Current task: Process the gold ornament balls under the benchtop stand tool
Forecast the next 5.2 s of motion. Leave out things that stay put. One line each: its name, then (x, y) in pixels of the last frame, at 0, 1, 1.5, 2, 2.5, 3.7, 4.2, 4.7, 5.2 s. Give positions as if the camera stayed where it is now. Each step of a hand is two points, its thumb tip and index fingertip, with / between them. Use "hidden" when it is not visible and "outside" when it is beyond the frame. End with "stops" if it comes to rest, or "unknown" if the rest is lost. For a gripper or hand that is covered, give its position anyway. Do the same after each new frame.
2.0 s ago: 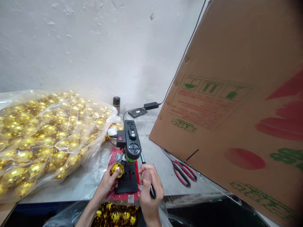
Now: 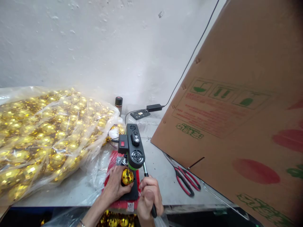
gold faceted ornament ball: (127, 177) (128, 174) (122, 190) hidden hidden hidden hidden hidden hidden
gold faceted ornament ball: hidden hidden hidden hidden (107, 149) (126, 176) stops
left hand: (128, 183)/(129, 171) (130, 181)/(129, 170) (122, 201)/(123, 179) (108, 147)/(108, 136) (111, 152)/(109, 147) (130, 180)/(128, 171) stops
right hand: (149, 189)/(140, 197) (144, 192)/(135, 195) (151, 176)/(142, 184) (148, 180)/(140, 185) (149, 182)/(140, 191) (152, 179)/(143, 190) (148, 189)/(139, 195) stops

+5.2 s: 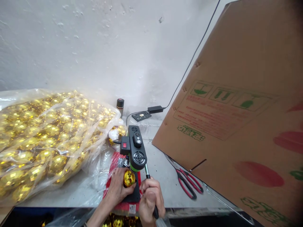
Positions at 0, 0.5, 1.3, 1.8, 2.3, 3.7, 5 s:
gold faceted ornament ball: hidden hidden hidden (115, 146) (113, 171) (125, 175) (129, 179)
black-handled drill press lever: (151, 194) (151, 193) (153, 189) (154, 187) (156, 183) (156, 188) (151, 193)
left hand: (131, 183)/(130, 173) (132, 182)/(130, 171) (114, 141)/(118, 139) (119, 147)/(116, 144) (113, 166)/(115, 165) (127, 178)/(125, 168) (132, 183)/(128, 171)

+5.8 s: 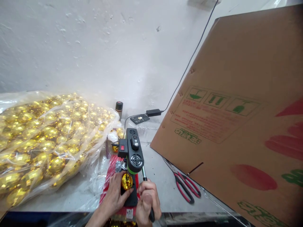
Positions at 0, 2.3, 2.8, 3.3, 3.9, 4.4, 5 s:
clear plastic bag of gold balls: (52, 144) (46, 127) (43, 135) (40, 140) (46, 130) (36, 142) (47, 139)
black-handled drill press lever: (148, 197) (154, 186) stops
left hand: (128, 187)/(126, 173) (49, 97)/(59, 106) (48, 107)/(53, 114) (22, 172)/(21, 160) (67, 124)/(68, 119) unknown
right hand: (148, 193)/(138, 200) (84, 182)/(87, 174) (83, 176)/(89, 165) (69, 183)/(74, 170) (65, 192)/(70, 174) (71, 194)/(72, 176) (89, 204)/(88, 189)

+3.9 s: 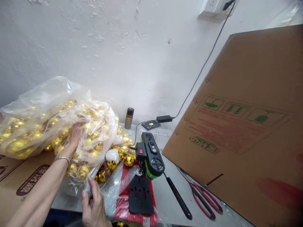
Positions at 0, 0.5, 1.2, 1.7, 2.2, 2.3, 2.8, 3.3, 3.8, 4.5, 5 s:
gold faceted ornament ball: hidden (124, 183) (124, 183) (124, 182) (128, 194) (132, 196) (138, 188) (141, 189) stops
clear plastic bag of gold balls: (69, 132) (63, 143) (69, 141) stops
black-handled drill press lever: (178, 197) (178, 197) (178, 197) (178, 197) (180, 198) (181, 196) (181, 196) (171, 207) (170, 207) (169, 205) (168, 204)
right hand: (83, 193)/(88, 177) (89, 196)/(90, 178) (104, 209)/(103, 194) unknown

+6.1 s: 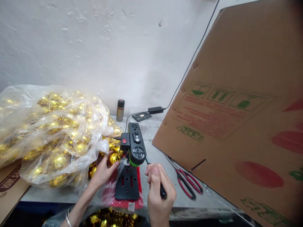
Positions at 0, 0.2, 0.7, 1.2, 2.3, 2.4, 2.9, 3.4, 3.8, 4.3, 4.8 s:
gold faceted ornament ball: (114, 159) (117, 169) (126, 178) (128, 178) (129, 177) (129, 178) (124, 196) hidden hidden hidden hidden
gold faceted ornament ball: hidden (106, 158) (106, 158) (106, 158) (106, 158) (106, 158) (106, 158) (113, 161) (119, 178) (119, 170) (123, 177)
black-handled drill press lever: (157, 180) (157, 179) (156, 183) (151, 191) (146, 189) (147, 191) (153, 186) (156, 185) (157, 180) (157, 179) (157, 183)
left hand: (116, 160)/(114, 153) (116, 167)/(115, 162) (128, 183)/(125, 171) (128, 184)/(128, 173) (129, 183)/(129, 170) (130, 182)/(129, 169) (111, 171)/(113, 161) (114, 164)/(114, 153) (123, 179)/(120, 170) (117, 165)/(115, 163) (124, 180)/(120, 169)
right hand: (153, 167)/(146, 183) (154, 165)/(147, 182) (153, 171)/(146, 185) (151, 185)/(141, 194) (147, 191)/(139, 196) (148, 190)/(139, 196) (152, 175)/(144, 187) (153, 174)/(146, 189) (154, 166)/(148, 184) (154, 167)/(148, 184) (154, 171)/(148, 187)

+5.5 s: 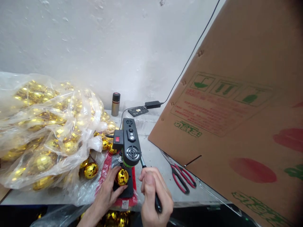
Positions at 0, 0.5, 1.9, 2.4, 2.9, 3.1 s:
gold faceted ornament ball: (122, 177) (117, 171) (124, 175) stops
black-handled drill press lever: (152, 188) (151, 188) (145, 192) stops
left hand: (123, 183)/(120, 168) (119, 178)/(117, 165) (125, 181)/(123, 167) stops
right hand: (148, 175)/(141, 191) (149, 176)/(142, 193) (146, 188)/(135, 201) stops

